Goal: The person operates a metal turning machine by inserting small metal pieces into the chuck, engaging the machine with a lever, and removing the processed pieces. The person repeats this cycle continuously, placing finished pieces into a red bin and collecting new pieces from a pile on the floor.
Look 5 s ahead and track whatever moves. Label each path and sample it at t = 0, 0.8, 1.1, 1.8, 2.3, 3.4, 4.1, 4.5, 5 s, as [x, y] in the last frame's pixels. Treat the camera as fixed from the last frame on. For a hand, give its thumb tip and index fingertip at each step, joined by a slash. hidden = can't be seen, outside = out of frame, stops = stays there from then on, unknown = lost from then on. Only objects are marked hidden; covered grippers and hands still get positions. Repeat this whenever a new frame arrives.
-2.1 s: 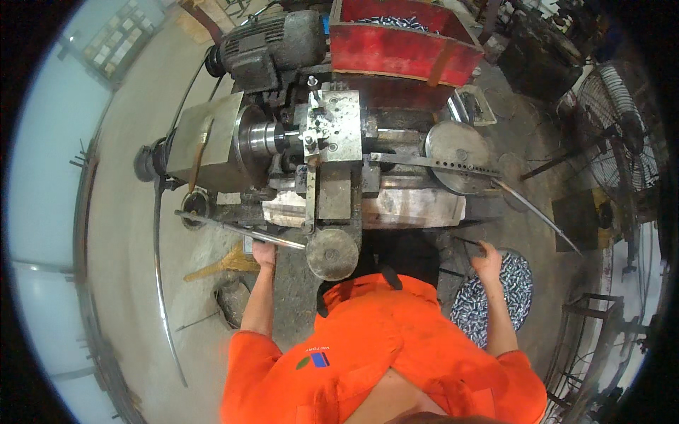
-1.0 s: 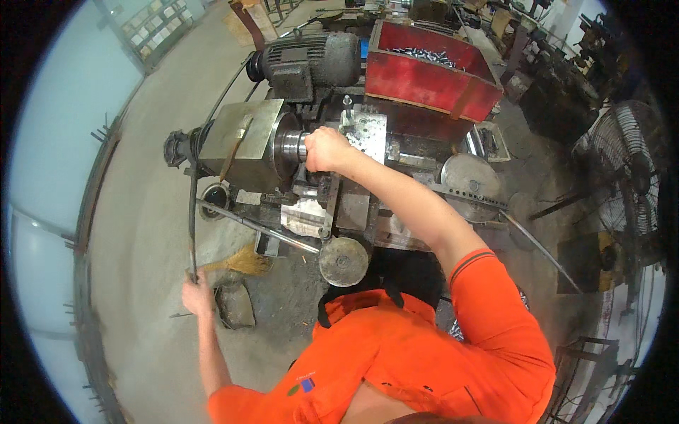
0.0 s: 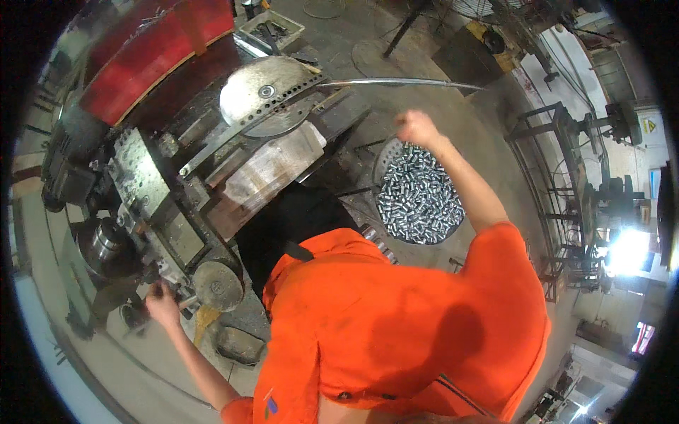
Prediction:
long curved steel clamping lever: [143, 366] [143, 366] [143, 366] [143, 366] [143, 366] [184, 389] [159, 388] stops
small shiny metal piece: hidden hidden [393, 150] [371, 149] [205, 234] [126, 211] stops
left hand: [163, 281]/[163, 283] [156, 283]/[154, 284] [157, 282]/[155, 284] [157, 291]/[155, 286] [197, 244]/[206, 245] [195, 394]/[186, 392] [180, 407]/[178, 408] [168, 348]/[163, 349] [179, 310]/[172, 309]
right hand: [401, 134]/[395, 124] [398, 170]/[398, 161] [393, 167]/[393, 156] [373, 162]/[368, 155] [234, 258]/[208, 252] [136, 215]/[132, 210] [127, 220]/[129, 210] [152, 201]/[133, 201] [385, 87]/[378, 65]

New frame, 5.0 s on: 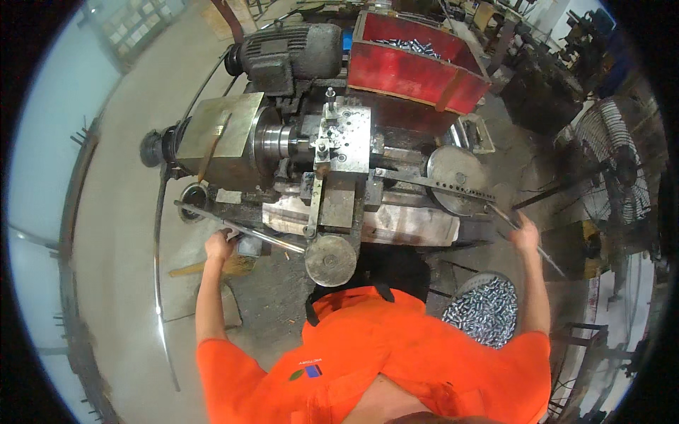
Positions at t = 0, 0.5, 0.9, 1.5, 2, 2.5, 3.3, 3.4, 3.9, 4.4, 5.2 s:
long curved steel clamping lever: [156, 265] [156, 265] [156, 265] [156, 265] [156, 265] [156, 265] [156, 265] [159, 254] [172, 253] [183, 241] [183, 241]
steel feed lever on large disc: [527, 237] [489, 264] [469, 270] [501, 250] [532, 245] stops
small shiny metal piece: [302, 143] [302, 143] [302, 143] [302, 143] [302, 143] [302, 143] [337, 98] [342, 92] [368, 62] hidden hidden
left hand: [234, 237]/[228, 231] [208, 208]/[211, 210] [210, 206]/[213, 207] [212, 206]/[218, 212] [237, 235]/[227, 233] [252, 243]/[242, 243] [149, 262]/[148, 267] [158, 266]/[158, 276] [186, 272]/[176, 277] [269, 223]/[264, 215] [265, 211]/[260, 211]
right hand: [514, 235]/[520, 216] [492, 298]/[496, 297] [459, 313]/[456, 304] [510, 279]/[520, 266] [471, 276]/[484, 255] [456, 275]/[457, 262] [298, 160]/[297, 152] [299, 161]/[298, 152] [376, 95]/[370, 74] [495, 209]/[494, 190] [477, 290]/[480, 287]

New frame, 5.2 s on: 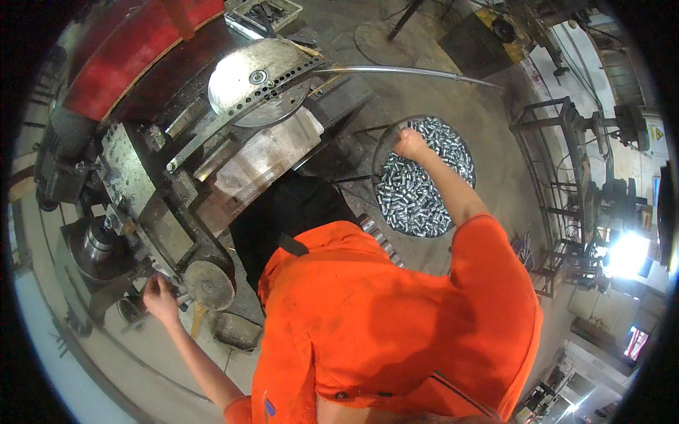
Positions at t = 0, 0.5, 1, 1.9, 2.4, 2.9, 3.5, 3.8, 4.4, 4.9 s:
long curved steel clamping lever: [138, 366] [138, 366] [138, 366] [138, 366] [138, 366] [138, 366] [156, 370] [152, 375] [150, 396] [150, 396]
small shiny metal piece: hidden [390, 142] [338, 151] [203, 256] [187, 258] [157, 253] [116, 212] stops
left hand: [159, 274]/[159, 275] [158, 273]/[157, 274] [156, 269]/[156, 263] [208, 255]/[217, 264] [181, 276]/[177, 264] [150, 339]/[143, 331] [194, 371]/[192, 375] [192, 386]/[192, 387] [172, 331]/[168, 331] [181, 297]/[174, 296]
right hand: [399, 147]/[402, 141] [392, 148]/[397, 141] [351, 173]/[338, 165] [238, 273]/[231, 271] [222, 267]/[197, 264] [174, 252]/[157, 254] [127, 217]/[123, 210] [124, 219]/[124, 211] [162, 192]/[140, 186] [382, 79]/[376, 58]

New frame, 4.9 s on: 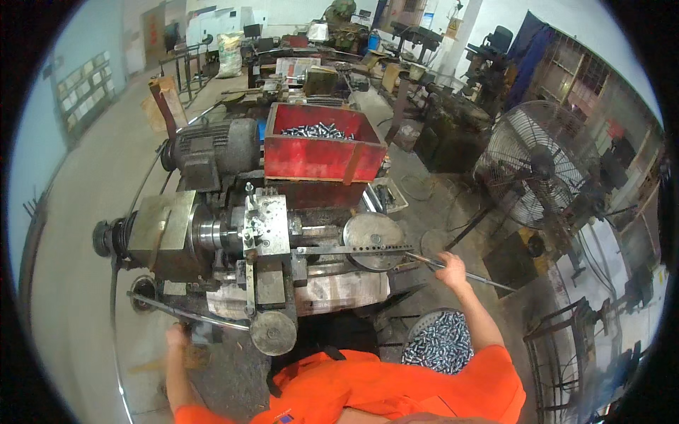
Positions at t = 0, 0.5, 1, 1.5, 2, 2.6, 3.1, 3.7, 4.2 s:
steel feed lever on large disc: [465, 275] [431, 293] [408, 310] [433, 290] [460, 270] stops
left hand: [187, 332]/[182, 326] [162, 300]/[162, 302] [166, 298]/[166, 300] [166, 299]/[167, 302] [195, 330]/[185, 329] [205, 333]/[194, 334] [124, 343]/[112, 334] [109, 359]/[106, 365] [119, 362]/[115, 367]
right hand: [439, 273]/[440, 258] [447, 321]/[452, 315] [413, 349]/[413, 345] [452, 315]/[459, 295] [418, 313]/[426, 289] [389, 295]/[385, 282] [251, 242]/[244, 232] [238, 246]/[238, 243] [236, 246]/[237, 241]

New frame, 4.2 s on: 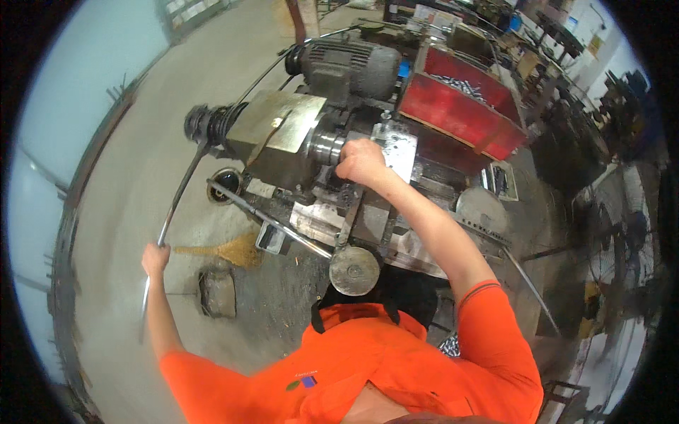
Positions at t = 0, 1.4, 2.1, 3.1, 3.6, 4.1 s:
long curved steel clamping lever: [165, 226] [225, 218] [225, 218] [225, 218] [195, 238] [192, 246]
small shiny metal piece: hidden hidden [481, 321] [396, 241] [347, 154] hidden
left hand: [166, 248]/[160, 251] [297, 214]/[294, 214] [299, 214]/[294, 214] [407, 242]/[400, 247] [197, 233]/[194, 219] [196, 272]/[189, 273]
right hand: [346, 168]/[348, 164] [492, 324]/[496, 316] [477, 327]/[478, 324] [407, 276]/[401, 255] [358, 174]/[355, 166] [349, 168]/[346, 161]

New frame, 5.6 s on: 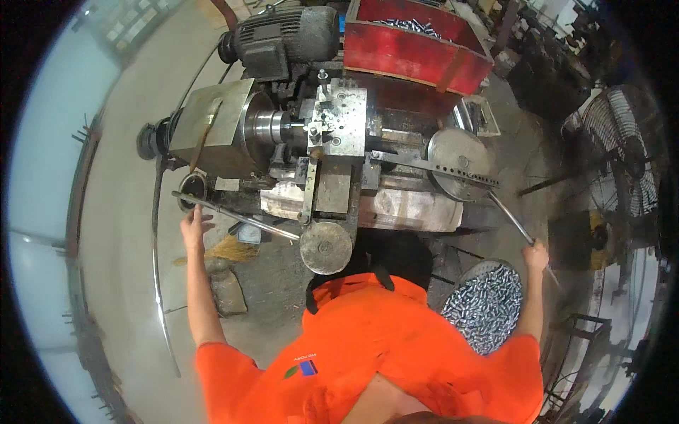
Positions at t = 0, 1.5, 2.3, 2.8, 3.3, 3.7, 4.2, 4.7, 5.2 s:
long curved steel clamping lever: [155, 254] [155, 254] [155, 254] [155, 254] [172, 241] [170, 221] [174, 231] stops
steel feed lever on large disc: [523, 231] [543, 227] stops
left hand: [202, 204]/[207, 209] [220, 218]/[218, 218] [252, 236]/[241, 233] [148, 255]/[146, 257] [184, 264]/[169, 265] [190, 236]/[179, 227] [266, 199]/[261, 198] [260, 199]/[254, 196] [291, 205]/[291, 202]
right hand: [527, 253]/[534, 243] [495, 238]/[515, 217] [464, 213]/[464, 196] [292, 142]/[291, 134] [315, 124]/[317, 118] [420, 76]/[412, 47] [497, 272]/[500, 272] [484, 269]/[491, 267] [456, 262]/[457, 252]

